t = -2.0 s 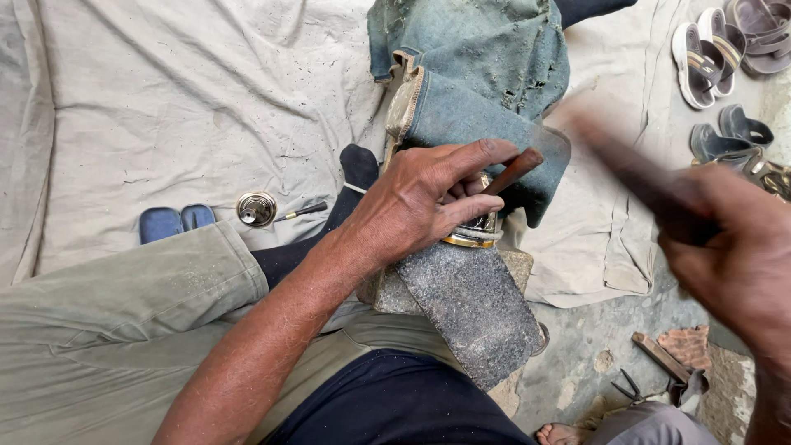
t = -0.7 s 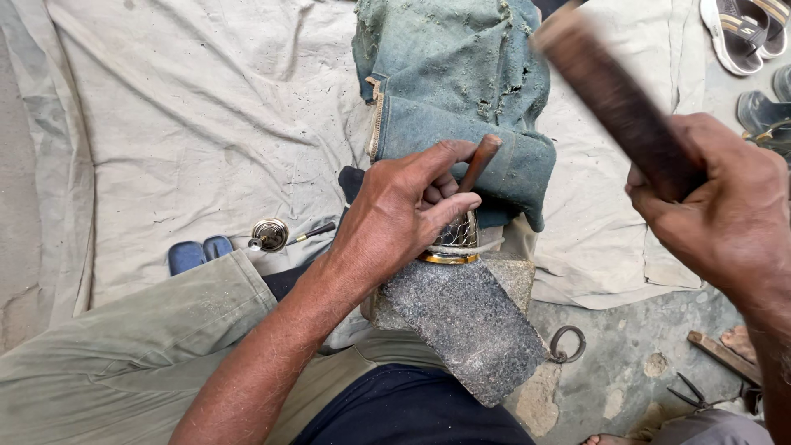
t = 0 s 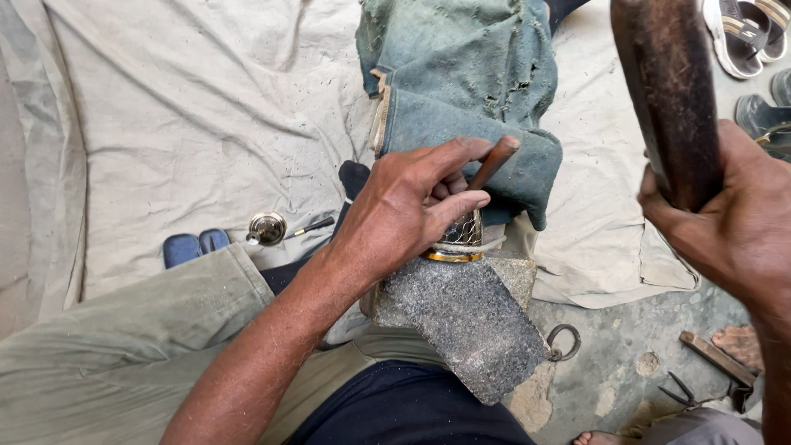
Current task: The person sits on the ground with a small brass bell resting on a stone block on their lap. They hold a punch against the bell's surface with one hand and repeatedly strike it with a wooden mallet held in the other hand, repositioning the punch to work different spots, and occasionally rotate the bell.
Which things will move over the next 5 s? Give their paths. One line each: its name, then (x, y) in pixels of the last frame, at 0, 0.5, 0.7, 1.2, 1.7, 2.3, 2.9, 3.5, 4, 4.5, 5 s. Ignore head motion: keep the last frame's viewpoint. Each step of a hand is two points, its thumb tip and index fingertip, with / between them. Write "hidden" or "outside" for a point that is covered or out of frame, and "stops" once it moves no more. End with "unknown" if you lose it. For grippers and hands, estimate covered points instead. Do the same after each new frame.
dark wooden mallet stick: (674, 109) (678, 120) (713, 103) (746, 148) (657, 100) (637, 116) (626, 132) (630, 148) (763, 129) (575, 214) (534, 216)
thin reddish-brown punch: (491, 166) (495, 164) (495, 163) (498, 163) (472, 146) (486, 153) (492, 154) (496, 157) (495, 156) (367, 198) hidden
small engraved brass bell: (459, 232) (459, 232) (459, 232) (459, 232) (459, 232) (459, 232) (459, 232) (459, 232) (459, 232) (459, 232) (441, 192)
left hand: (482, 206)/(491, 142) (487, 204)/(496, 143) (488, 201)/(494, 148) (489, 202)/(501, 144) (476, 188)/(467, 146) (483, 197)/(484, 145) (485, 195)/(486, 136) (488, 199)/(494, 136) (489, 196)/(495, 144) (387, 219)/(368, 178) (463, 211)/(396, 140)
right hand: (649, 191)/(663, 165) (646, 186)/(661, 174) (653, 183)/(669, 154) (652, 176)/(671, 134) (626, 194)/(648, 172) (657, 166)/(669, 138) (673, 180)/(670, 144) (672, 186)/(684, 159) (666, 154)/(688, 107) (536, 236)/(545, 201) (491, 228)/(498, 206)

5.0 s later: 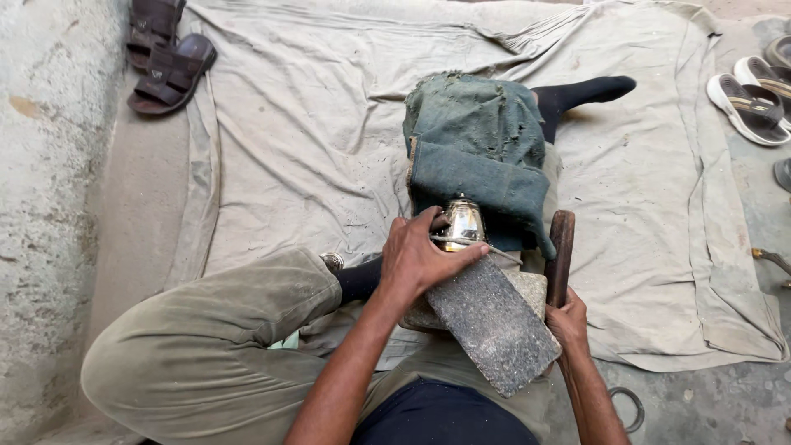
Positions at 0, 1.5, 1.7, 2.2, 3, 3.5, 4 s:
dark wooden mallet stick: (560, 266) (621, 325) (659, 361) (623, 435) outside (618, 228) (510, 166)
small engraved brass bell: (461, 224) (491, 215) (487, 218) (498, 240) (487, 255) stops
left hand: (489, 253)/(436, 204) (521, 247)/(480, 178) (520, 244)/(467, 217) (521, 282)/(473, 242) (476, 307)/(478, 284) (494, 301)/(459, 250) (496, 304)/(459, 245)
right hand: (521, 276)/(527, 258) (572, 313)/(594, 296) (600, 354)/(630, 335) (574, 416)/(607, 422) outside (594, 309)/(595, 264) (503, 222)/(527, 184)

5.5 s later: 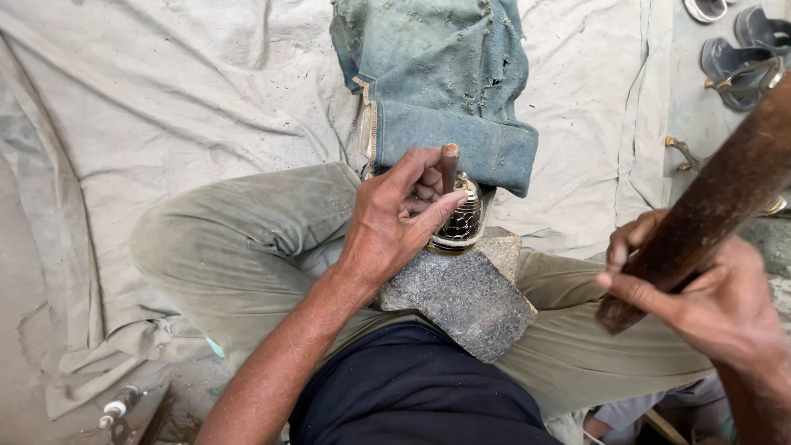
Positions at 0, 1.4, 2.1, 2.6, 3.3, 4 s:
dark wooden mallet stick: (711, 210) (703, 114) (584, 141) (607, 125) (619, 153) (712, 148)
thin reddish-brown punch: (447, 173) (445, 168) (459, 173) (462, 176) (469, 178) (469, 178)
left hand: (462, 202)/(451, 161) (465, 201)/(446, 156) (466, 204)/(455, 154) (467, 209)/(458, 156) (466, 213)/(466, 160) (466, 213)/(469, 155)
right hand: (610, 289)/(621, 258) (662, 174)/(669, 150) (660, 183)/(646, 154) (648, 196)/(637, 166) (644, 196)/(638, 157) (649, 195)/(661, 159)

